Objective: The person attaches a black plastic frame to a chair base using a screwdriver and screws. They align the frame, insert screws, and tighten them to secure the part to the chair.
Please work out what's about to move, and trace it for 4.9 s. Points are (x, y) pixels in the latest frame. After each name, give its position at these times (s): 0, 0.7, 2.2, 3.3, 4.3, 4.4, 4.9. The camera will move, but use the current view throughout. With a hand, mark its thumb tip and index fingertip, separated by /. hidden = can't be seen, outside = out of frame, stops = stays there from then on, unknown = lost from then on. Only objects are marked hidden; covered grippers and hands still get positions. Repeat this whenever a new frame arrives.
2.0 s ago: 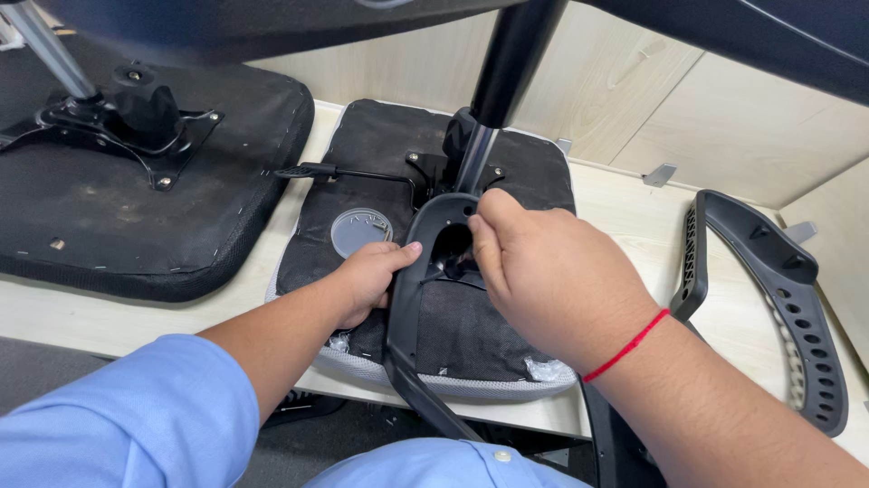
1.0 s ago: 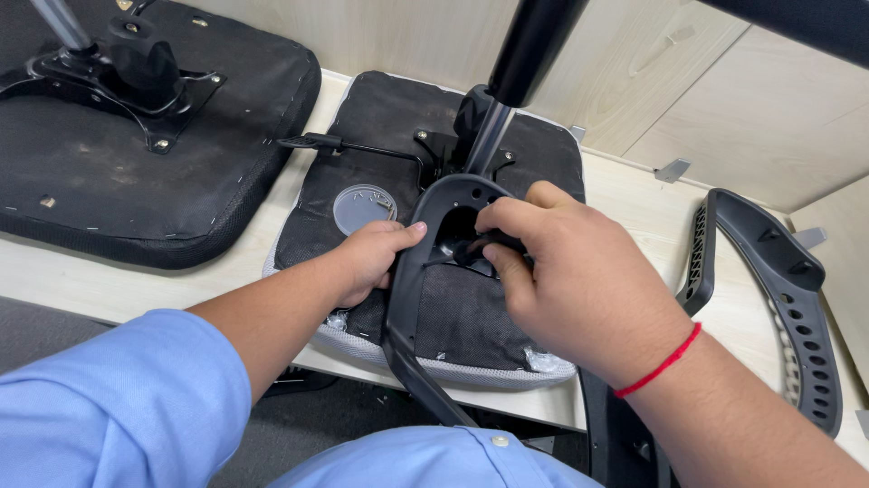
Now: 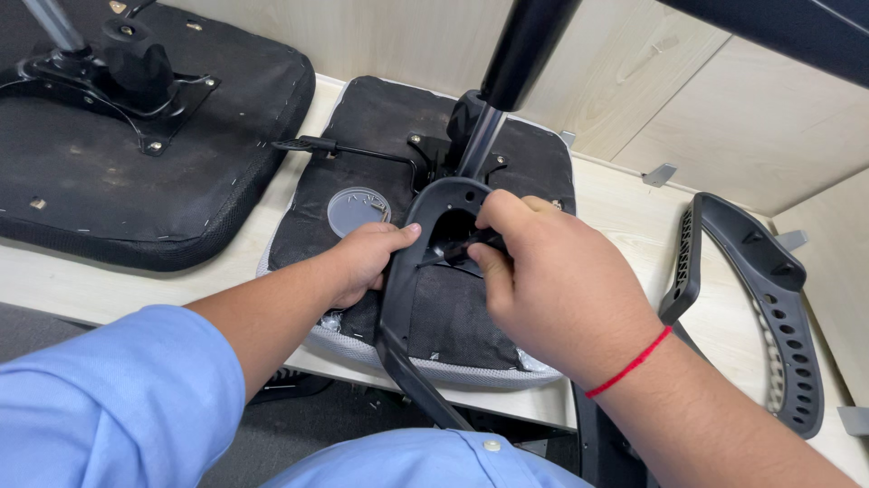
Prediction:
black plastic armrest frame: (494, 335) (498, 335) (532, 315) (528, 326) (534, 320) stops
black-handled screwdriver: (478, 241) (496, 244) (589, 245) (583, 271) (512, 292) stops
left hand: (414, 226)/(421, 254) (414, 226)/(419, 253) (446, 277)/(448, 277) (439, 258)/(439, 263) (348, 197)/(361, 194) (351, 197)/(360, 198) (364, 199)/(356, 199)
right hand: (473, 251)/(485, 232) (527, 244)/(537, 237) (582, 290)/(611, 286) (580, 296)/(605, 306) (507, 329)/(518, 345) stops

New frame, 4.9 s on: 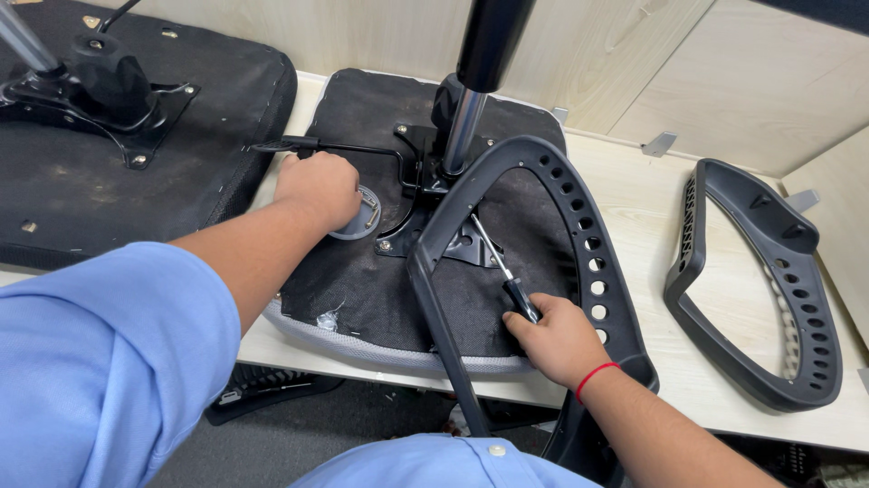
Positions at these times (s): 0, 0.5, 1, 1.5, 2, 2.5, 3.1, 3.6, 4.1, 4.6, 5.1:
black-handled screwdriver: (511, 281) (509, 279) (511, 279) (528, 278) (517, 248) (509, 242) (511, 234) (536, 220) (559, 255) (572, 259) (543, 262)
small metal screw: hidden hidden hidden (444, 190) (456, 160) (444, 161) (441, 160) (447, 148) (457, 241) (455, 253) (452, 263)
left hand: (354, 198)/(346, 198) (352, 198)/(351, 198) (354, 192)/(350, 185) (438, 177)/(442, 170) (442, 153)/(449, 144) (437, 158)/(447, 154) (435, 154)/(442, 155) (432, 169)/(440, 177) (440, 234)/(443, 247) (440, 221)/(451, 230) (437, 236)/(443, 254)
right hand: (507, 317)/(520, 336) (506, 317)/(516, 334) (507, 317)/(513, 333) (534, 306)/(532, 330) (532, 289)/(522, 294) (527, 283)/(524, 276) (545, 261)/(555, 269) (582, 264)/(595, 239) (613, 260)/(635, 241) (630, 260)/(658, 236) (571, 274)/(605, 244)

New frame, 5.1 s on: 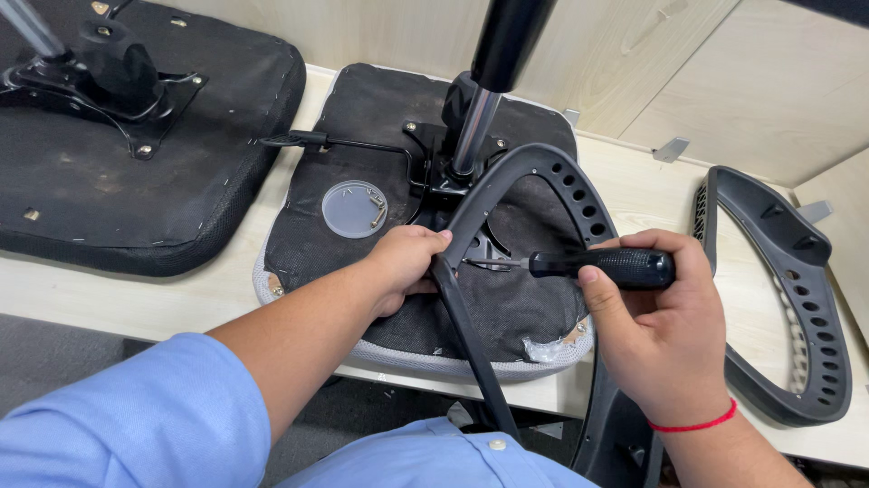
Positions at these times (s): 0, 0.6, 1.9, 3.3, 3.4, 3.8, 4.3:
black plastic armrest frame: (543, 312) (541, 312) (544, 331) (548, 320) stops
black-handled screwdriver: (559, 264) (539, 274) (523, 242) (521, 248) (525, 244) (521, 254) (495, 244)
right hand: (588, 278)/(624, 249) (550, 288)/(580, 254) (543, 241)/(548, 209) (538, 243)/(551, 231) (543, 246)/(535, 215) (531, 246)/(536, 232) (514, 235)/(503, 198)

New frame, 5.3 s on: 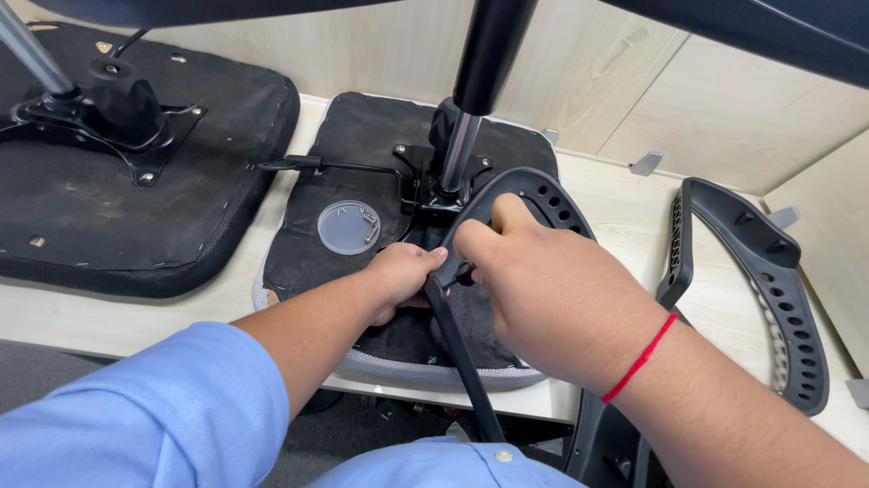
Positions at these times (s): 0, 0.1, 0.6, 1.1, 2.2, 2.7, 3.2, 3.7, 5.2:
black-handled screwdriver: (468, 271) (472, 270) (464, 270) (464, 271) (470, 271) (475, 268) (481, 264) hidden (485, 264)
right hand: (497, 286)/(490, 268) (484, 271)/(495, 254) (488, 280)/(481, 258) (487, 288)/(476, 265) (492, 288)/(495, 263) (460, 286)/(464, 261) (510, 275)/(497, 245) (484, 281)/(474, 257) (499, 258)/(490, 241)

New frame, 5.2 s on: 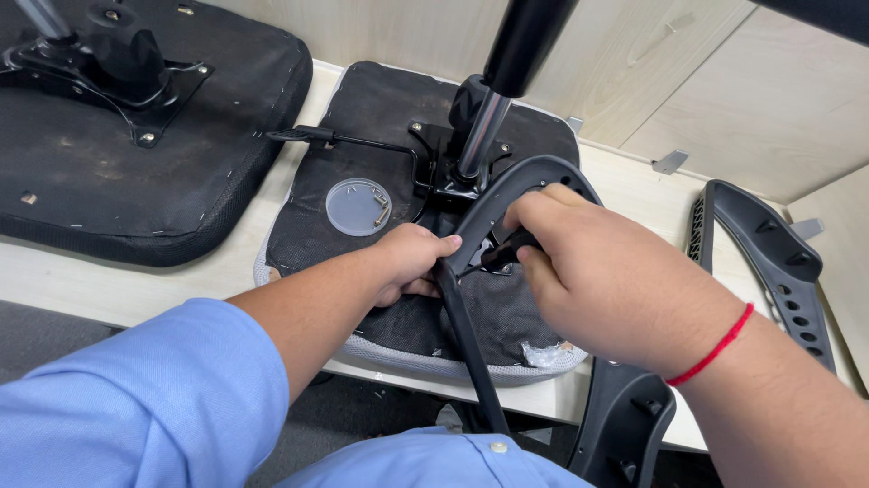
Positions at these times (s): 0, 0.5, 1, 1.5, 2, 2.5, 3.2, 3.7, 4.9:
black plastic armrest frame: (550, 321) (547, 322) (548, 316) (561, 308) (555, 302) (554, 310) (554, 306) (521, 320) (525, 315)
black-handled screwdriver: (502, 255) (507, 263) (502, 264) (602, 263) (640, 288) (632, 298) (637, 200) (562, 178) (579, 219)
left hand: (457, 238)/(458, 257) (455, 236)/(457, 258) (457, 239)/(456, 258) (460, 264)/(461, 250) (474, 231)/(470, 263) (470, 240)/(464, 246) (421, 225)/(424, 246) (430, 280)/(420, 261) (439, 239)/(423, 226)
right hand: (518, 251)/(509, 231) (535, 274)/(538, 265) (517, 271)/(542, 279) (668, 315)/(665, 295) (645, 327)/(652, 326) (623, 346)/(650, 334) (630, 266)/(647, 256) (579, 236)/(585, 207) (595, 247)/(607, 227)

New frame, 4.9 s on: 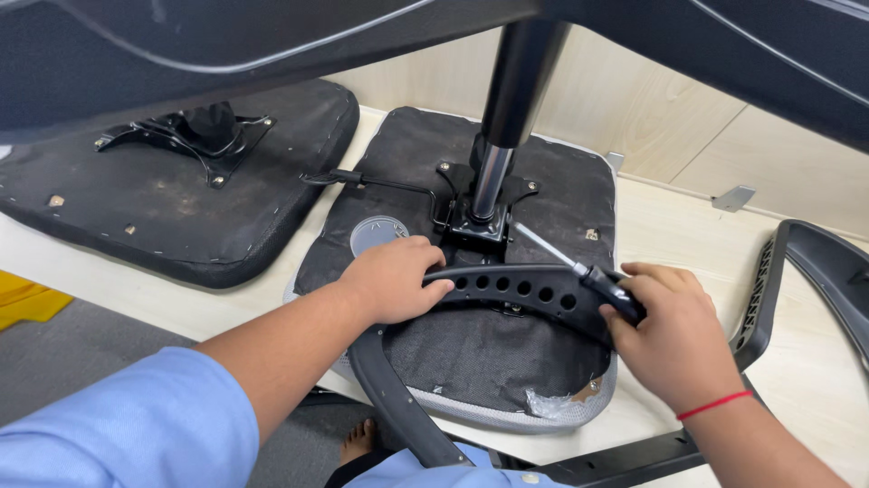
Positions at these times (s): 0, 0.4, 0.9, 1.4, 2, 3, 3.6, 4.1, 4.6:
black plastic armrest frame: (523, 373) (521, 371) (496, 375) stops
black-handled screwdriver: (587, 274) (569, 305) (550, 295) (562, 280) (547, 310) (564, 290) (576, 289) (586, 292) (587, 302)
small metal screw: hidden hidden hidden hidden hidden (421, 202) (450, 243) (459, 242) (454, 257)
left hand: (445, 287)/(434, 272) (442, 265)/(421, 271) (426, 242)/(420, 247) (358, 210)/(359, 204) (370, 239)/(366, 234) (407, 215)/(403, 219) (444, 237)/(442, 237) (452, 239)/(447, 240) (452, 253)/(443, 255)
right hand: (604, 305)/(617, 285) (578, 349)/(593, 334) (573, 331)/(585, 311) (589, 317)/(607, 298) (569, 342)/(588, 323) (608, 315)/(625, 299) (639, 302)/(651, 297) (651, 311)/(664, 305) (650, 330)/(669, 308)

